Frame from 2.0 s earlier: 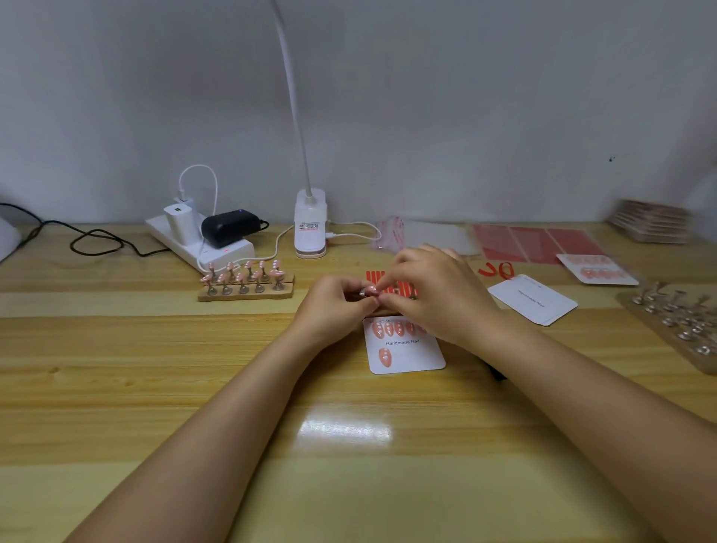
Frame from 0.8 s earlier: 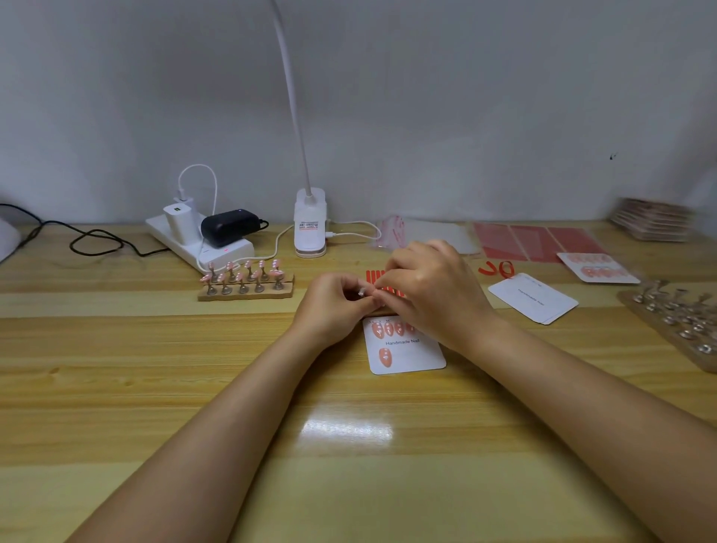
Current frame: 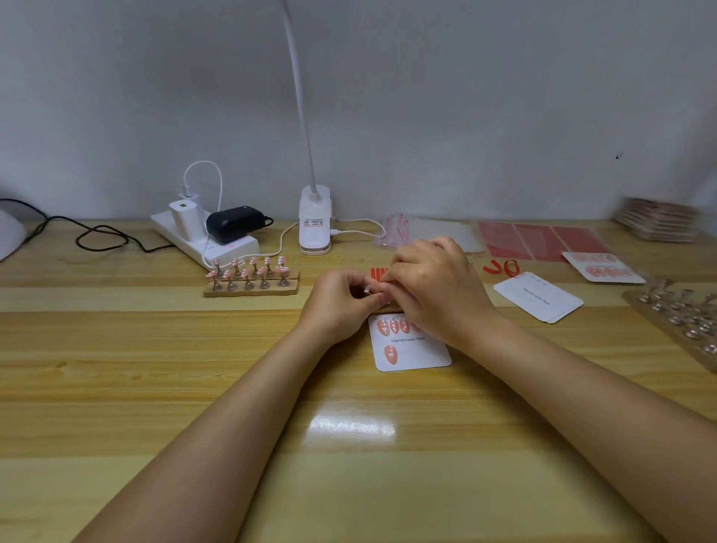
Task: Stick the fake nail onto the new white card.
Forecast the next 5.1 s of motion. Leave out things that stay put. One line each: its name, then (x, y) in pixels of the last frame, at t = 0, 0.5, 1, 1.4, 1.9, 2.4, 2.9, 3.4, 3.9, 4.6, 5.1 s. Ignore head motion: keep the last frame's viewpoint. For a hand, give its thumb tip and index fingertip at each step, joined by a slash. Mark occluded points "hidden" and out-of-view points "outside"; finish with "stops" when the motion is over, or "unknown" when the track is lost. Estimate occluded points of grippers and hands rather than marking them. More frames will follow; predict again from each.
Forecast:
pink fake nail: (375, 287) (387, 275) (417, 267) (419, 327) (411, 340) (404, 350) (403, 354) (404, 358) (405, 358) (396, 357) (396, 357)
left hand: (390, 292)/(389, 295) (390, 295)/(388, 296) (390, 296)/(388, 291) (380, 266)/(381, 254) (397, 352)/(400, 335) (399, 358)/(404, 341) (400, 360)/(403, 341) (402, 361)/(403, 343) (401, 360)/(404, 344) (400, 358)/(401, 340) (372, 304)/(373, 275)
right hand: (383, 282)/(391, 284) (383, 261)/(384, 268) (416, 260)/(408, 267) (416, 325)/(416, 329) (412, 341)/(409, 344) (407, 349)/(405, 351) (404, 354)/(402, 356) (407, 360)/(407, 362) (410, 353)/(403, 354) (429, 337)/(427, 344) (419, 342)/(427, 358)

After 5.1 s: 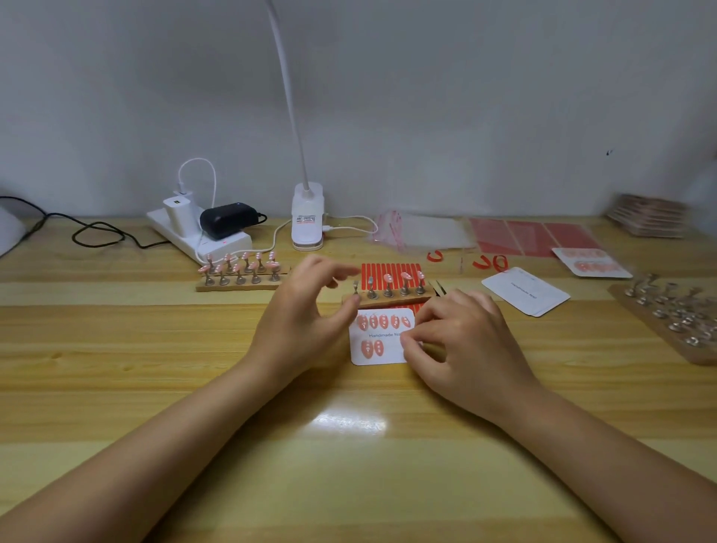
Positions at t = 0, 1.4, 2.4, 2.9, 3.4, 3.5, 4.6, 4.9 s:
pink fake nail: (388, 279) (385, 278) (404, 246) (401, 305) (388, 338) (387, 340) (388, 345) (387, 346)
left hand: (358, 297)/(359, 269) (395, 287)/(396, 289) (401, 289)/(393, 292) (400, 288)/(394, 290) (401, 288)/(394, 290) (402, 289)/(394, 284) (381, 352)/(388, 340) (381, 352)/(388, 341)
right hand: (404, 334)/(412, 350) (381, 282)/(386, 272) (404, 236)/(401, 239) (397, 303)/(394, 302) (391, 341)/(392, 340) (389, 342)/(390, 341) (392, 350)/(385, 348) (387, 353)/(385, 352)

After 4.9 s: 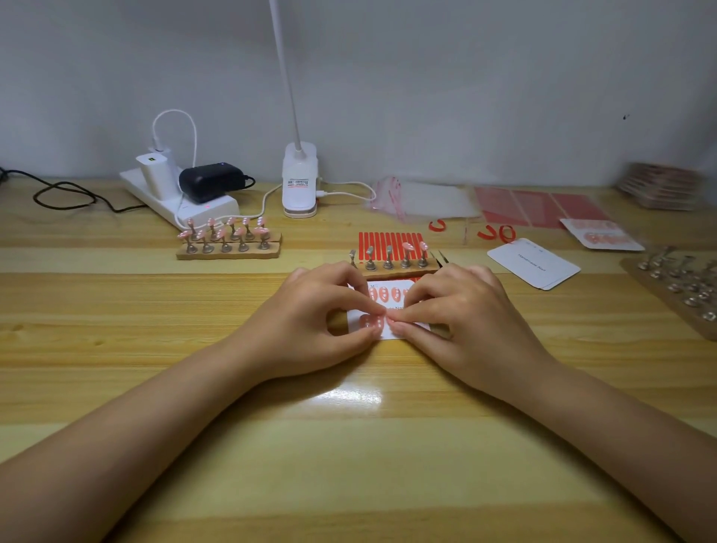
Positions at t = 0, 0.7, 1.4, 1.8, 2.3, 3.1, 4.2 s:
left hand: (382, 325)/(390, 314) (385, 327)/(380, 311) (392, 338)/(395, 309) stops
right hand: (389, 326)/(385, 325) (405, 308)/(404, 305) (381, 324)/(378, 320) (384, 322)/(384, 326) (381, 322)/(383, 321) (379, 327)/(379, 319) (412, 313)/(389, 313)

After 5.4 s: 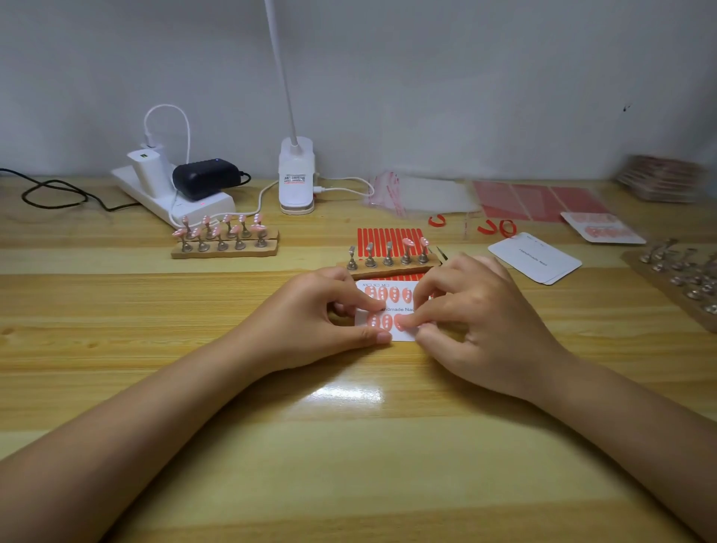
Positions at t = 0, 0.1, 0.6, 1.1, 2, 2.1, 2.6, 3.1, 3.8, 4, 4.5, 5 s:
pink fake nail: (408, 242) (408, 242) (408, 242) (408, 242) (405, 245) (411, 235) (449, 243) (429, 275) (418, 299) (417, 306) (409, 320) (409, 325)
left hand: (391, 337)/(395, 302) (393, 337)/(394, 302) (381, 261)/(370, 229) (428, 255)/(411, 254) (423, 255)/(414, 257) (422, 256)/(412, 258) (424, 259)/(414, 243) (416, 213)/(425, 170) (403, 339)/(407, 320) stops
right hand: (409, 320)/(400, 328) (409, 322)/(402, 328) (401, 318)/(409, 326) (400, 324)/(412, 320) (404, 233)/(402, 232) (406, 225)/(406, 231) (445, 240)/(433, 246) (428, 279)/(421, 275) (417, 300)/(409, 303) (419, 310)/(410, 309) (414, 323)/(406, 320) (410, 333)/(403, 324)

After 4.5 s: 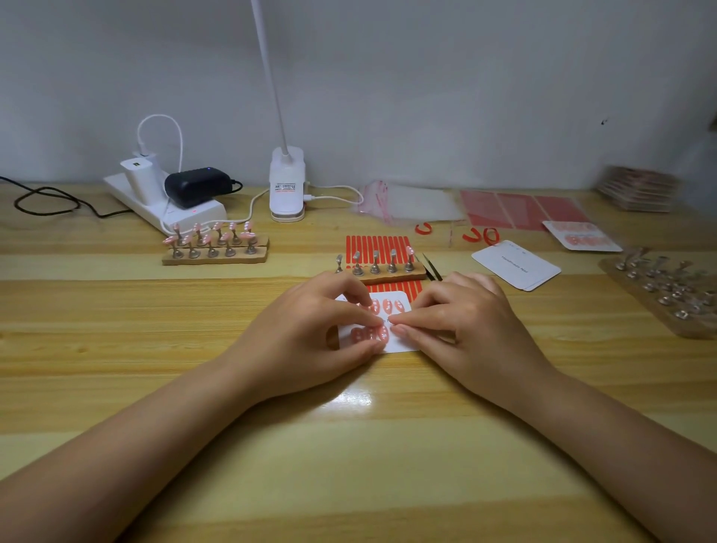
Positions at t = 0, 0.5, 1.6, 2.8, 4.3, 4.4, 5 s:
left hand: (384, 343)/(387, 327) (385, 341)/(388, 328) (388, 343)/(393, 325) (373, 303)/(375, 265) (426, 261)/(420, 261) (429, 262)/(419, 259) (432, 262)/(418, 262)
right hand: (396, 327)/(389, 325) (392, 337)/(386, 329) (399, 335)/(399, 346) (400, 309)/(402, 310) (428, 244)/(419, 237) (420, 250)/(413, 241) (416, 251)/(411, 243)

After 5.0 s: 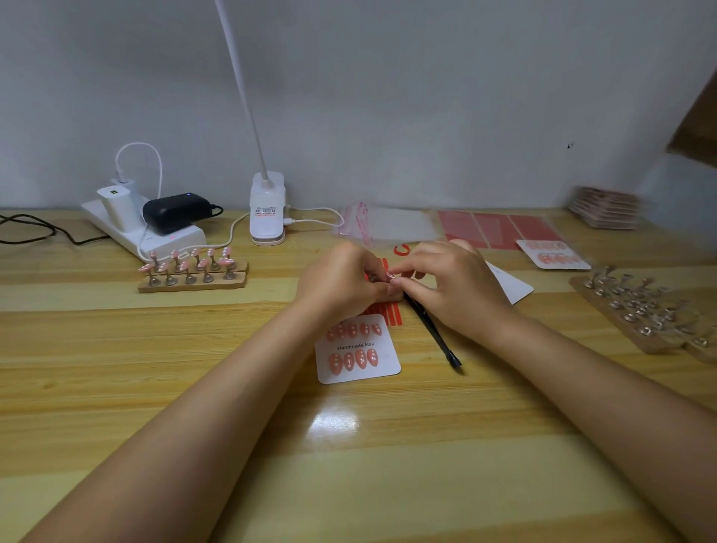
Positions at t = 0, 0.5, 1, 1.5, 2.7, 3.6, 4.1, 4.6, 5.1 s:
pink fake nail: (391, 275) (392, 270) (409, 244) (397, 308) (384, 346) (382, 356) stops
left hand: (408, 285)/(395, 285) (400, 283)/(394, 279) (396, 283)/(391, 277) (399, 284)/(379, 284) (372, 369)/(378, 349) (374, 369)/(379, 350) (372, 370)/(377, 351) (373, 370)/(379, 351) (376, 372)/(369, 356)
right hand: (392, 275)/(387, 266) (389, 264)/(383, 269) (409, 235)/(404, 242) (397, 310)/(390, 310) (383, 350)/(381, 346) (381, 360)/(379, 358) (386, 358)/(381, 357) (386, 355)/(385, 361) (387, 349)/(392, 362)

